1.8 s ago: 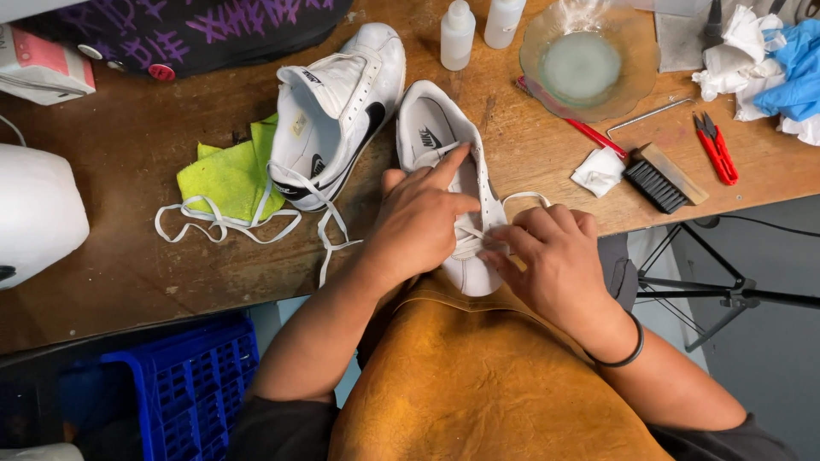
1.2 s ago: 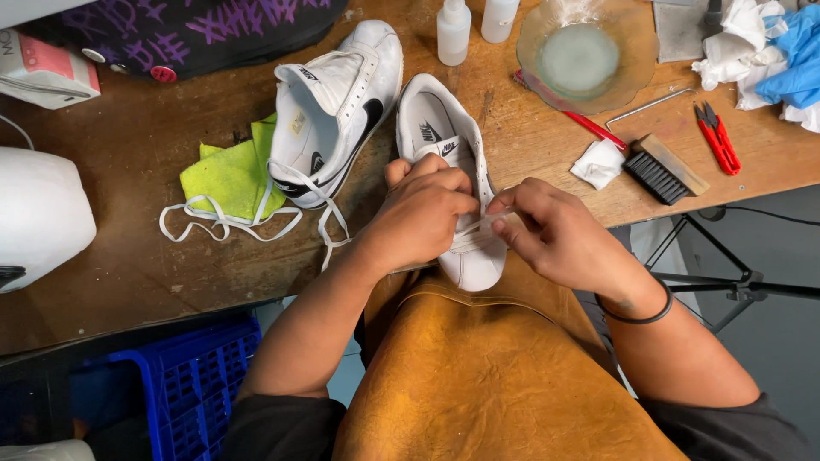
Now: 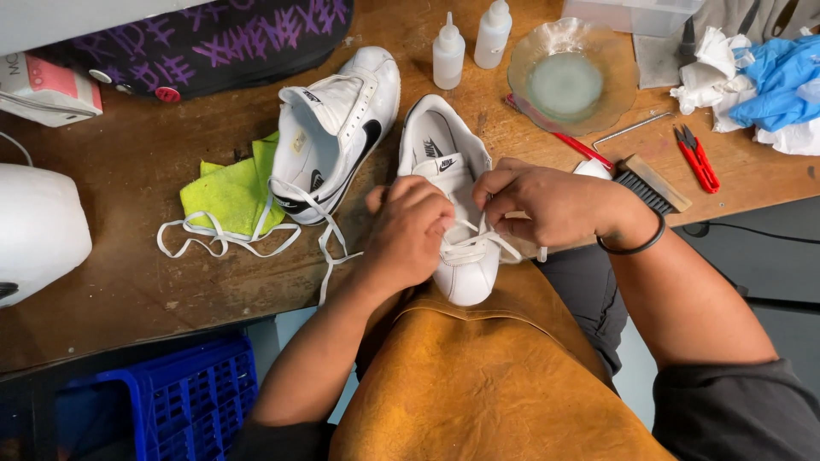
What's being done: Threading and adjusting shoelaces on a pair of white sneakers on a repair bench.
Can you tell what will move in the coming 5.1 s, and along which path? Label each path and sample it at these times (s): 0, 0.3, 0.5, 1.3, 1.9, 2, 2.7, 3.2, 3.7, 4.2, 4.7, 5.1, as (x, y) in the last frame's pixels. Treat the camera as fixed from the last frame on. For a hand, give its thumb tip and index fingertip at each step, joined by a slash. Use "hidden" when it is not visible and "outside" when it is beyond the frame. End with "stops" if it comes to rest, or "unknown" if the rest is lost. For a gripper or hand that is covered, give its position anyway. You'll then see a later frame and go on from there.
white Nike sneaker: (452, 199) (454, 194) (446, 196) (447, 190) (450, 194) (449, 198) (440, 199) (427, 193) (427, 193) (431, 203) stops
white shoelace: (474, 237) (384, 214) (421, 230) (397, 229) (373, 220) (380, 218) (296, 267) (390, 307) (406, 273) (432, 270) (426, 265) (423, 266)
left hand: (447, 215)/(444, 220) (235, 200)/(253, 191) (376, 234)/(371, 219) (338, 208)/(350, 228) (284, 189)/(298, 205) (299, 191)/(309, 206) (102, 294)/(143, 320) (357, 296)/(363, 310) (391, 261)/(392, 230) (432, 243)/(430, 246) (428, 238)/(420, 229) (440, 249)/(415, 228)
right hand: (500, 231)/(507, 232) (504, 230)/(506, 239) (487, 238)/(497, 240) (501, 239)/(476, 244) (497, 224)/(472, 224) (490, 227)/(476, 222) (469, 238)/(469, 243) (425, 330)/(435, 329) (436, 287)/(438, 277) (448, 235)/(443, 231) (442, 240)/(439, 235) (442, 223)/(445, 220)

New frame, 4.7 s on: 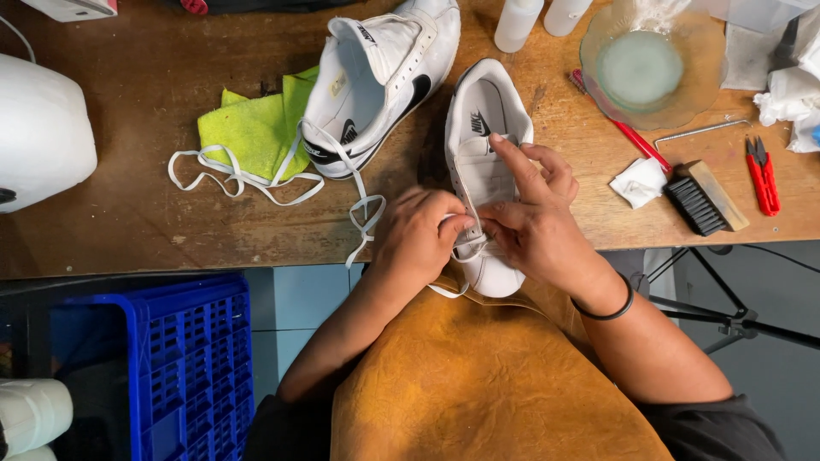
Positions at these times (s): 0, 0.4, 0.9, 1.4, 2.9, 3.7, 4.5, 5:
white Nike sneaker: (489, 179) (488, 180) (495, 182) (499, 185) (504, 182) (513, 181) stops
white shoelace: (461, 243) (460, 244) (522, 201) (583, 214) (566, 210) (531, 219) (534, 212) (523, 228)
left hand: (469, 215)/(463, 204) (482, 229)/(459, 202) (485, 242)/(472, 232) (478, 238)/(462, 248) (487, 227)/(480, 218) (518, 202)/(519, 196) (511, 198)/(523, 201) (519, 206)/(520, 206)
right hand: (482, 218)/(480, 212) (489, 201)/(493, 199) (625, 172)/(616, 171) (784, 197)/outside (667, 193)/(665, 208) (552, 217)/(553, 214) (562, 220)/(557, 206) (545, 230)/(555, 226)

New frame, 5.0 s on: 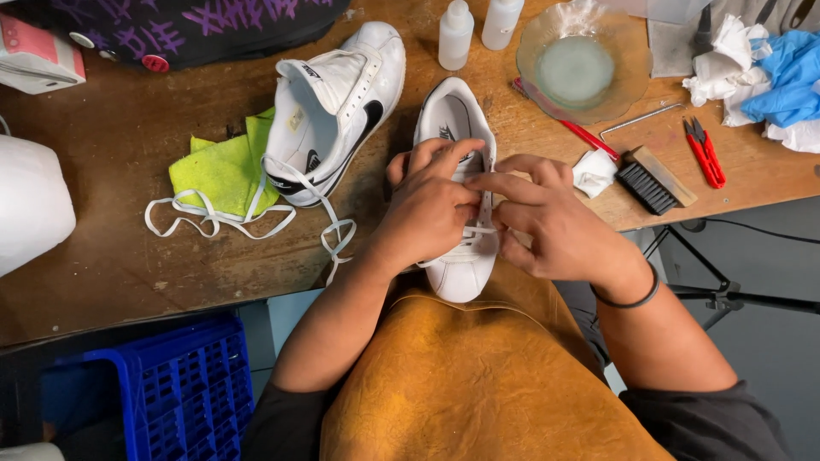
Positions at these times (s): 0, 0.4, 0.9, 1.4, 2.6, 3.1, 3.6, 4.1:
white Nike sneaker: (459, 190) (457, 197) (457, 198) (452, 203) stops
white shoelace: (477, 230) (458, 233) (464, 223) (380, 208) (418, 241) (427, 242) (437, 245) (444, 244)
left hand: (474, 212)/(475, 212) (446, 208)/(446, 210) (439, 184)/(440, 188) (135, 182)/(131, 178) (402, 234)/(409, 220) (414, 220)/(416, 227) (416, 220)/(416, 229) (423, 216)/(418, 217)
right hand: (497, 230)/(505, 225) (492, 223)/(496, 221) (494, 231)/(502, 228) (495, 219)/(483, 230) (460, 228)/(453, 221) (441, 212)/(435, 206) (442, 220)/(436, 209) (459, 192)/(447, 158)

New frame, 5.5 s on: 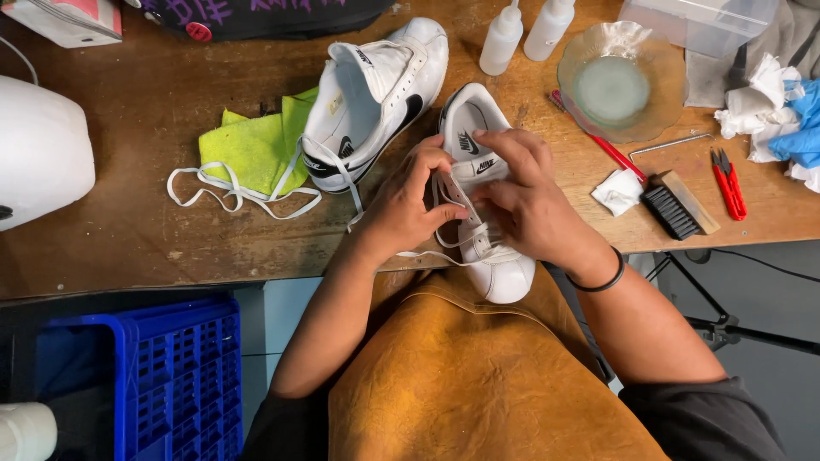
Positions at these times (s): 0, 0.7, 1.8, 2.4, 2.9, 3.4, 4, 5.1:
white Nike sneaker: (487, 195) (496, 193) (490, 196) (494, 194) (493, 198) (504, 198) (503, 191) (501, 192)
white shoelace: (461, 230) (510, 200) (488, 226) (505, 212) (512, 213) (514, 219) (513, 221) (496, 222)
left hand: (469, 216)/(444, 173) (493, 227)/(481, 221) (472, 222)/(464, 218) (484, 219)/(482, 197) (479, 215)/(475, 205) (516, 162)/(527, 144) (501, 238)/(499, 233) (501, 253)/(496, 204)
right hand: (472, 197)/(476, 196) (568, 159)/(564, 159) (510, 204)/(514, 202) (550, 179)/(540, 207) (563, 178)/(559, 214) (534, 222)/(526, 211) (534, 234)/(521, 224) (511, 228)/(512, 216)

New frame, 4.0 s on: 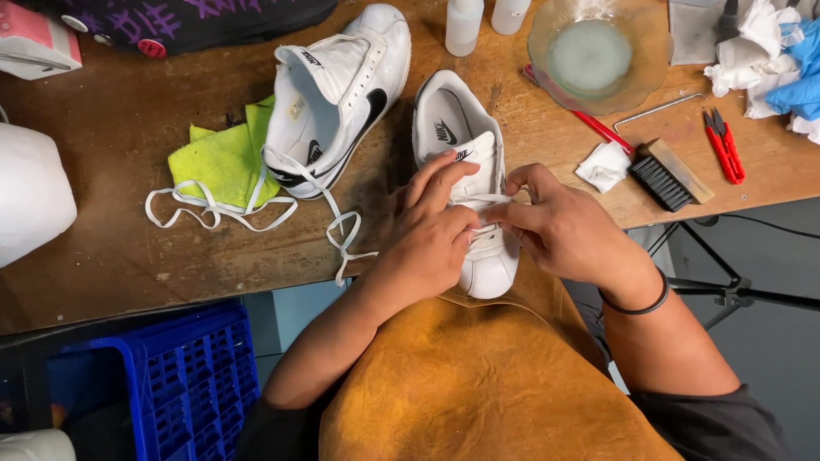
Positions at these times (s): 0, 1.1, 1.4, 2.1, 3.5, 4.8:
white Nike sneaker: (468, 186) (467, 187) (464, 186) (466, 189) (452, 196) (462, 187)
white shoelace: (483, 215) (468, 216) (471, 215) (463, 222) (486, 229) (369, 226)
left hand: (471, 234)/(469, 229) (475, 249)/(463, 199) (468, 245)/(457, 199) (451, 211)/(447, 212) (515, 259)/(529, 209) (277, 266)/(267, 207)
right hand: (507, 226)/(492, 216) (484, 221)/(483, 208) (497, 215)/(496, 214) (519, 184)/(497, 194) (537, 197)/(527, 180) (479, 157)/(473, 128)

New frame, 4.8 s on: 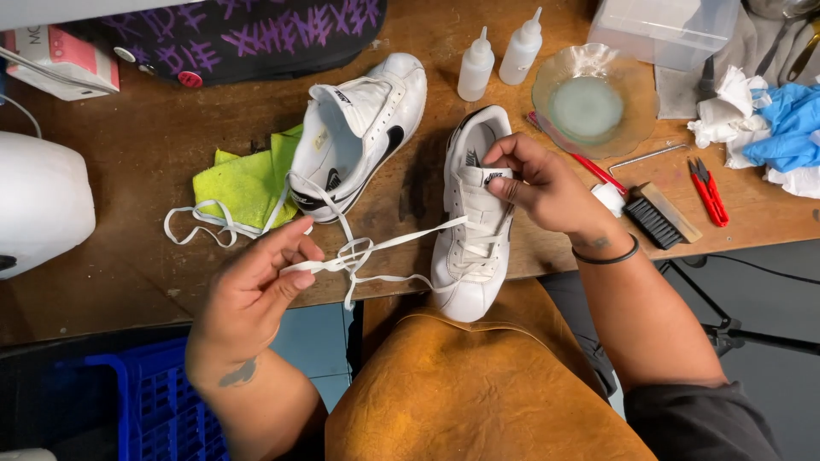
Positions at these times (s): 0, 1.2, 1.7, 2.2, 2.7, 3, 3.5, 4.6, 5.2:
white shoelace: (391, 243) (467, 251) (466, 252) (464, 249) (459, 244) (465, 243) (540, 197) (479, 232) (498, 216)
left hand: (303, 278)/(300, 221) (461, 221)/(464, 227) (449, 222)/(451, 234) (466, 225)/(455, 199) (468, 220)/(476, 151) (471, 217)/(482, 154) (471, 198)/(481, 166) (464, 210)/(488, 154) (459, 207)/(500, 158)
right hand: (491, 187)/(486, 161) (468, 193)/(471, 191) (465, 191)/(470, 189) (465, 200)/(465, 194) (479, 213)/(481, 195) (486, 217)/(488, 214) (705, 147)/(695, 158) (508, 220)/(510, 235) (530, 201)/(516, 190)

